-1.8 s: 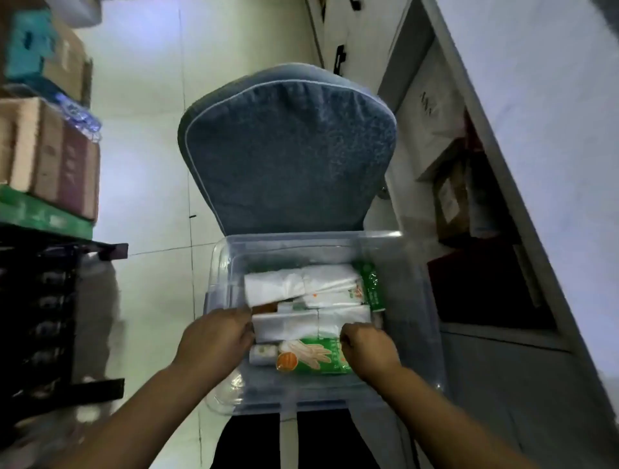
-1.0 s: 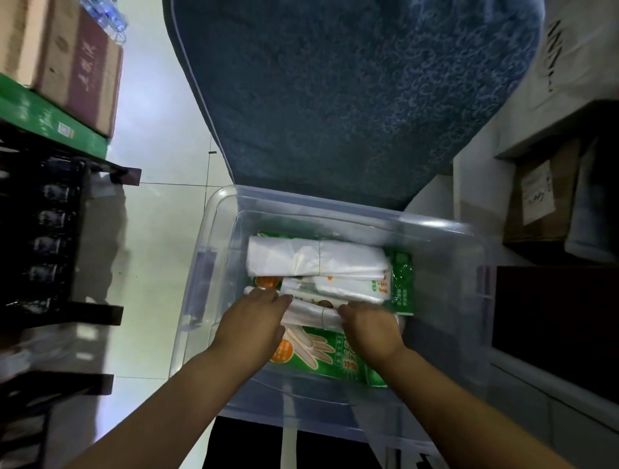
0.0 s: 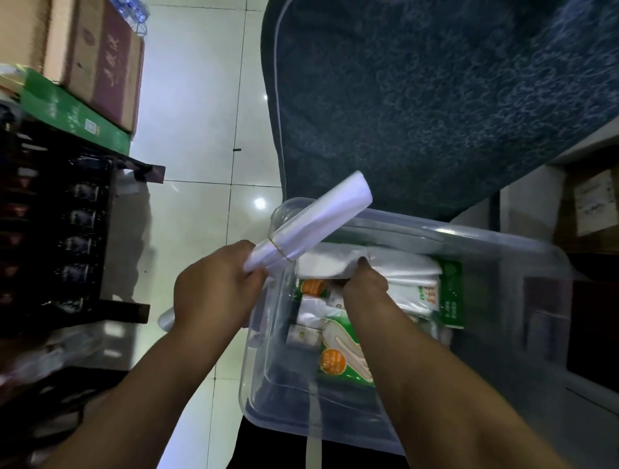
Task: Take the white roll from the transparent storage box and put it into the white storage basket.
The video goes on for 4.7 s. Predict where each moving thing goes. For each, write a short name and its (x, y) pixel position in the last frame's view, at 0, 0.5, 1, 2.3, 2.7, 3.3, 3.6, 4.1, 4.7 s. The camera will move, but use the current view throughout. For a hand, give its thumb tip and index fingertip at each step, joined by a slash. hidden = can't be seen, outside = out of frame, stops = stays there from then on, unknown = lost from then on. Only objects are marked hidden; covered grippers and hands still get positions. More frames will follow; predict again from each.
banded bundle of white plastic bags: (273, 250) (268, 253) outside outside outside outside stops
banded bundle of white plastic bags: (368, 264) (387, 289) outside hidden hidden hidden hidden hidden hidden
left hand: (256, 261)/(255, 264) (253, 270)/(244, 275) outside unknown
right hand: (355, 260)/(353, 268) (380, 299)/(386, 297) outside unknown

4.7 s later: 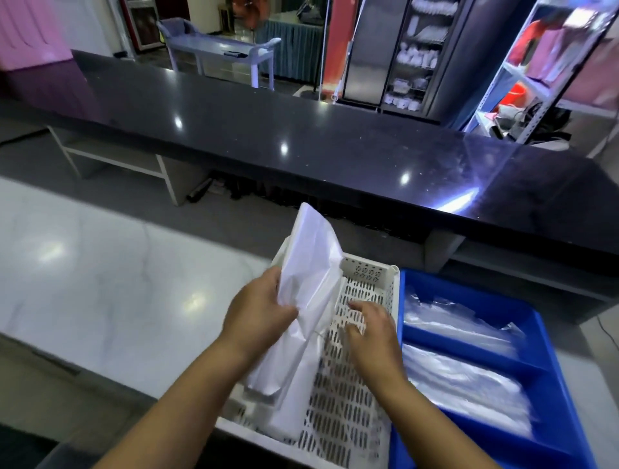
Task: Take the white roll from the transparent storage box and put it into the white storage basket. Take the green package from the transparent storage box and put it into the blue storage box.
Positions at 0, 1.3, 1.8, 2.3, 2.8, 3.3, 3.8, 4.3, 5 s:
banded bundle of white plastic bags: (295, 401) (317, 319) (313, 328) stops
loose folded white plastic bags: (300, 300) (350, 370) (377, 318) stops
left hand: (299, 309)/(293, 298) (299, 349)/(289, 347) (198, 379)/(195, 363) outside outside outside outside outside outside
right hand: (355, 321)/(351, 300) (352, 324)/(342, 319) (308, 336)/(295, 330) outside outside outside outside outside outside

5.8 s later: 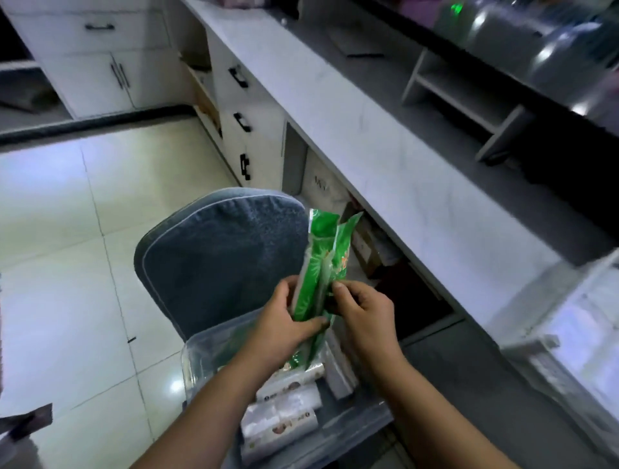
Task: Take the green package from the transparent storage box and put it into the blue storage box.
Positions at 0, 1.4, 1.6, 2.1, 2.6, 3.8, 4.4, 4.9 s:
green disposable glove pack: (311, 276) outside hidden hidden hidden outside outside outside
green disposable glove pack: (337, 266) outside outside outside outside outside outside outside
left hand: (327, 321)/(316, 287) outside outside outside outside outside outside outside
right hand: (337, 287)/(328, 294) outside outside outside outside outside outside outside

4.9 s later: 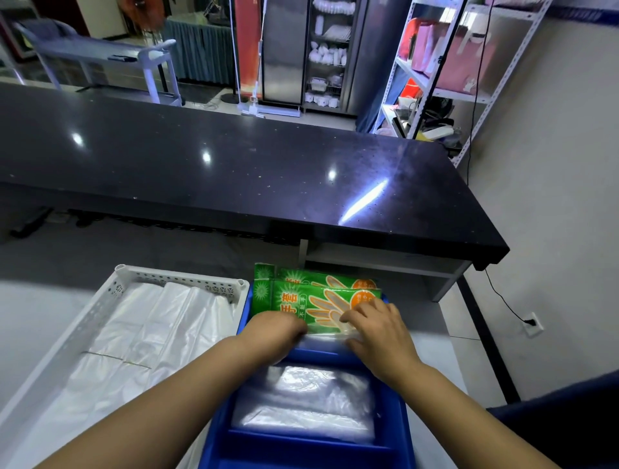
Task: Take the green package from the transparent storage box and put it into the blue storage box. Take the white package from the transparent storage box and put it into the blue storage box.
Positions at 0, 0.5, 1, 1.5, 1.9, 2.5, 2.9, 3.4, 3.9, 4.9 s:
loose clear plastic gloves: (324, 342) (314, 342) stops
left hand: (292, 334)/(292, 339) (270, 332)/(276, 329) (203, 349)/(209, 340) outside unknown
right hand: (350, 343)/(344, 322) (346, 338)/(342, 335) (314, 327)/(314, 329) outside outside outside outside outside outside outside

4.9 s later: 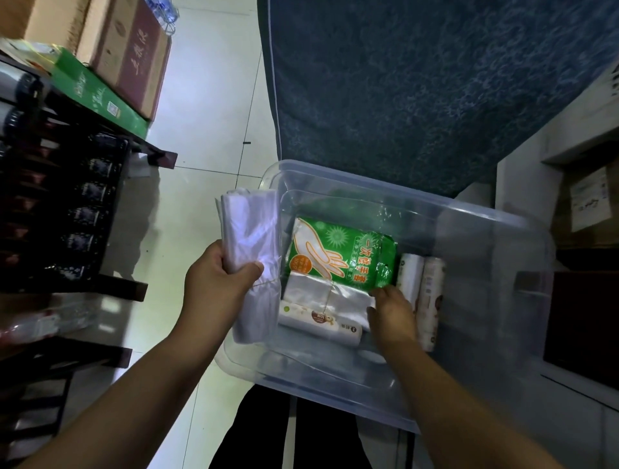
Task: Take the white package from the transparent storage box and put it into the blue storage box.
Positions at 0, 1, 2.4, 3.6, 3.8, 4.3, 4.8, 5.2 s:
small bundle of translucent bags: (251, 266) (273, 292) hidden hidden hidden hidden hidden hidden
small bundle of translucent bags: (329, 301) (371, 284) hidden hidden hidden hidden hidden hidden
left hand: (256, 265)/(251, 255) (263, 258)/(273, 267) unknown
right hand: (372, 307)/(371, 291) (393, 311)/(405, 320) unknown

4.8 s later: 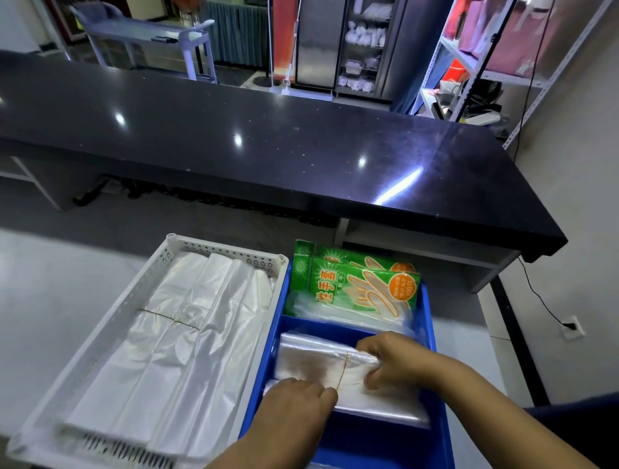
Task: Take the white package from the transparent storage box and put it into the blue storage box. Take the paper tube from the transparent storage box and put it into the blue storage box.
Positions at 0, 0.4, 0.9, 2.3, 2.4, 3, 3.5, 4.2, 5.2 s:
small bundle of translucent bags: (334, 348) (333, 337) (357, 346) (351, 386) (351, 386) hidden hidden hidden hidden
small bundle of translucent bags: (337, 369) (336, 356) (356, 358) (349, 398) (349, 398) hidden hidden hidden hidden
flat stack of clear plastic bags: (363, 408) (352, 387) (355, 388) (341, 416) (341, 416) hidden hidden hidden hidden
left hand: outside/(307, 435) (316, 414)/(323, 397) (312, 396)/(324, 364) outside outside unknown
right hand: (366, 385)/(362, 375) (366, 360)/(355, 334) (378, 379)/(377, 364) outside outside outside outside outside outside

